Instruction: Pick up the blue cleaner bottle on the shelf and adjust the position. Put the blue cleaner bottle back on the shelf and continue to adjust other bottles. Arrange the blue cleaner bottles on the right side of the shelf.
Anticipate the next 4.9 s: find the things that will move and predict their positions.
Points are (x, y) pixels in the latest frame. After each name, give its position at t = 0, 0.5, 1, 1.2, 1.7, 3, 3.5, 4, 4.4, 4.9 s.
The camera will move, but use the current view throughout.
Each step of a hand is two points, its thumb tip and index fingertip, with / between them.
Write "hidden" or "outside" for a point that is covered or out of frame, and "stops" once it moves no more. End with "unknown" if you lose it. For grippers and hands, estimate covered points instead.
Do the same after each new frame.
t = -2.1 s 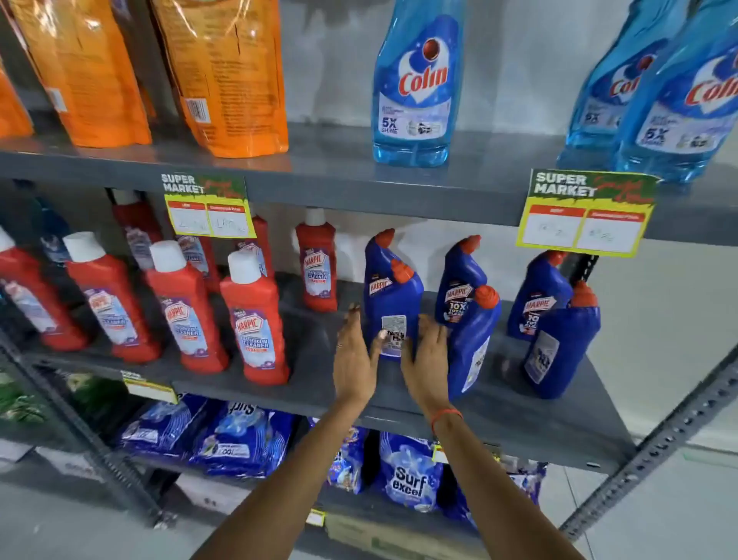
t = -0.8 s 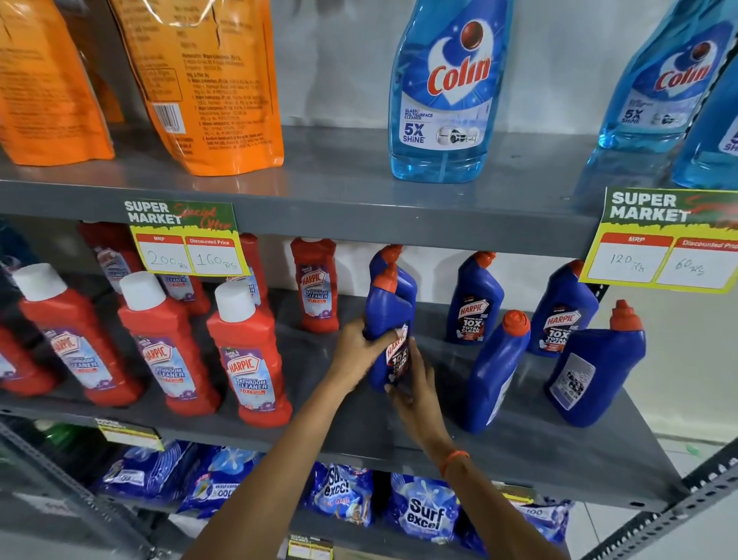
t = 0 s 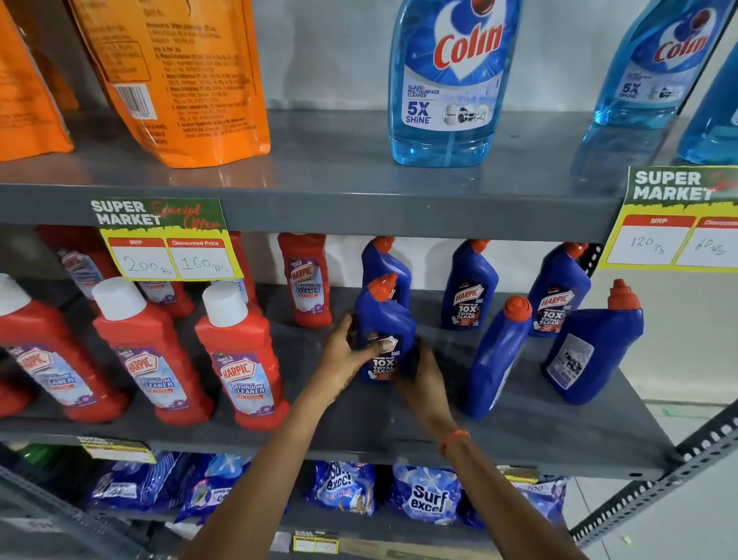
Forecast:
blue Harpic bottle with orange cap: (498, 358) (500, 353) (488, 340) (502, 334) (509, 340) (521, 350) stops
blue Harpic bottle with orange cap: (590, 348) (590, 348) (590, 348) (590, 348) (590, 348) (601, 341) (610, 344) (642, 345) (602, 334) (582, 335)
left hand: (392, 344)/(368, 311) (518, 373)/(483, 336) (496, 341)/(485, 322) (520, 335)/(497, 308) (519, 344)/(505, 311) (609, 358)/(595, 303) (633, 335)/(607, 313) (647, 319)/(638, 320) (617, 327)/(597, 310) (599, 354)/(576, 337)
right hand: (394, 368)/(410, 339) (523, 374)/(510, 369) (499, 396)/(503, 372) (498, 393)/(517, 374) (501, 390)/(515, 353) (570, 378)/(591, 369) (599, 385)/(608, 362) (635, 395)/(616, 359) (605, 373)/(606, 349) (592, 374)/(588, 358)

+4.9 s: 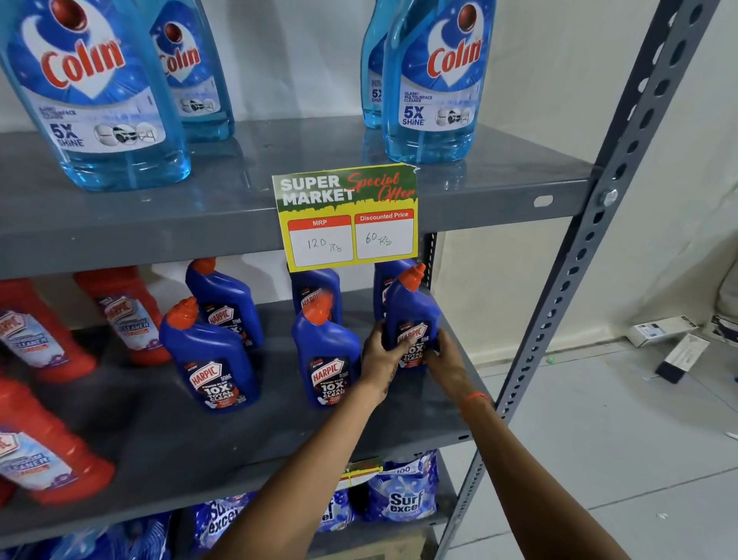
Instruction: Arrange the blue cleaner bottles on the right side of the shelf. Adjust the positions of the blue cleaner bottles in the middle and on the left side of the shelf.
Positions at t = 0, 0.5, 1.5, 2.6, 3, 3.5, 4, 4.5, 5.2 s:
blue Harpic bottle with orange cap: (211, 360) (211, 360) (211, 360) (211, 360) (211, 360) (211, 360) (211, 360) (212, 356) (202, 404)
blue Harpic bottle with orange cap: (326, 353) (326, 353) (326, 353) (328, 374) (332, 381) (330, 388) stops
blue Harpic bottle with orange cap: (411, 320) (431, 348) (441, 364) (439, 370) stops
left hand: (417, 335)/(404, 322) (428, 389)/(416, 376) (439, 421)/(419, 389) (327, 405)/(318, 394) (331, 419)/(322, 408) (332, 425)/(307, 389) (175, 382)/(141, 363) (197, 393)/(198, 380) (181, 453)/(178, 436)
right hand: (427, 352)/(426, 338) (448, 386)/(441, 366) (456, 404)/(470, 377) (356, 392)/(347, 388) (362, 397)/(349, 392) (372, 389)/(360, 386) (194, 381)/(202, 348) (229, 373)/(237, 362) (221, 459)/(236, 415)

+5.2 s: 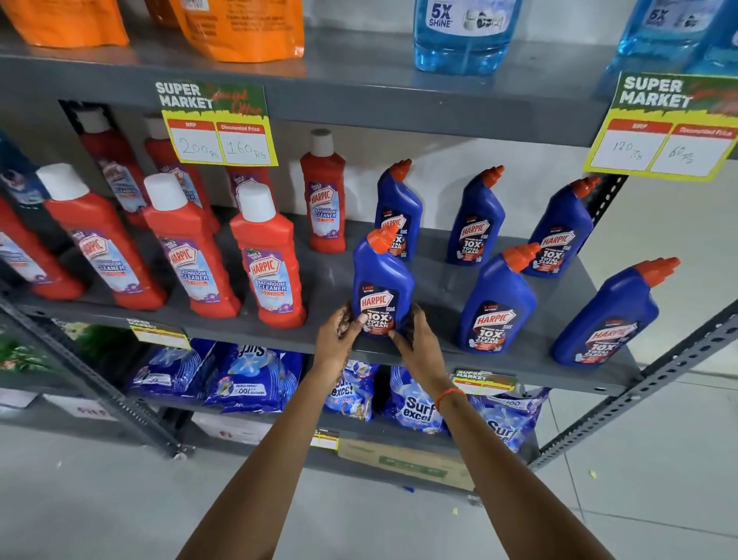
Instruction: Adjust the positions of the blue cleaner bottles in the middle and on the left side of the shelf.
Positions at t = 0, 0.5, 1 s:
left hand: (365, 317)/(357, 306) (370, 319)/(364, 308) (384, 352)/(363, 339)
right hand: (390, 332)/(403, 305) (392, 334)/(405, 310) (407, 343)/(414, 330)

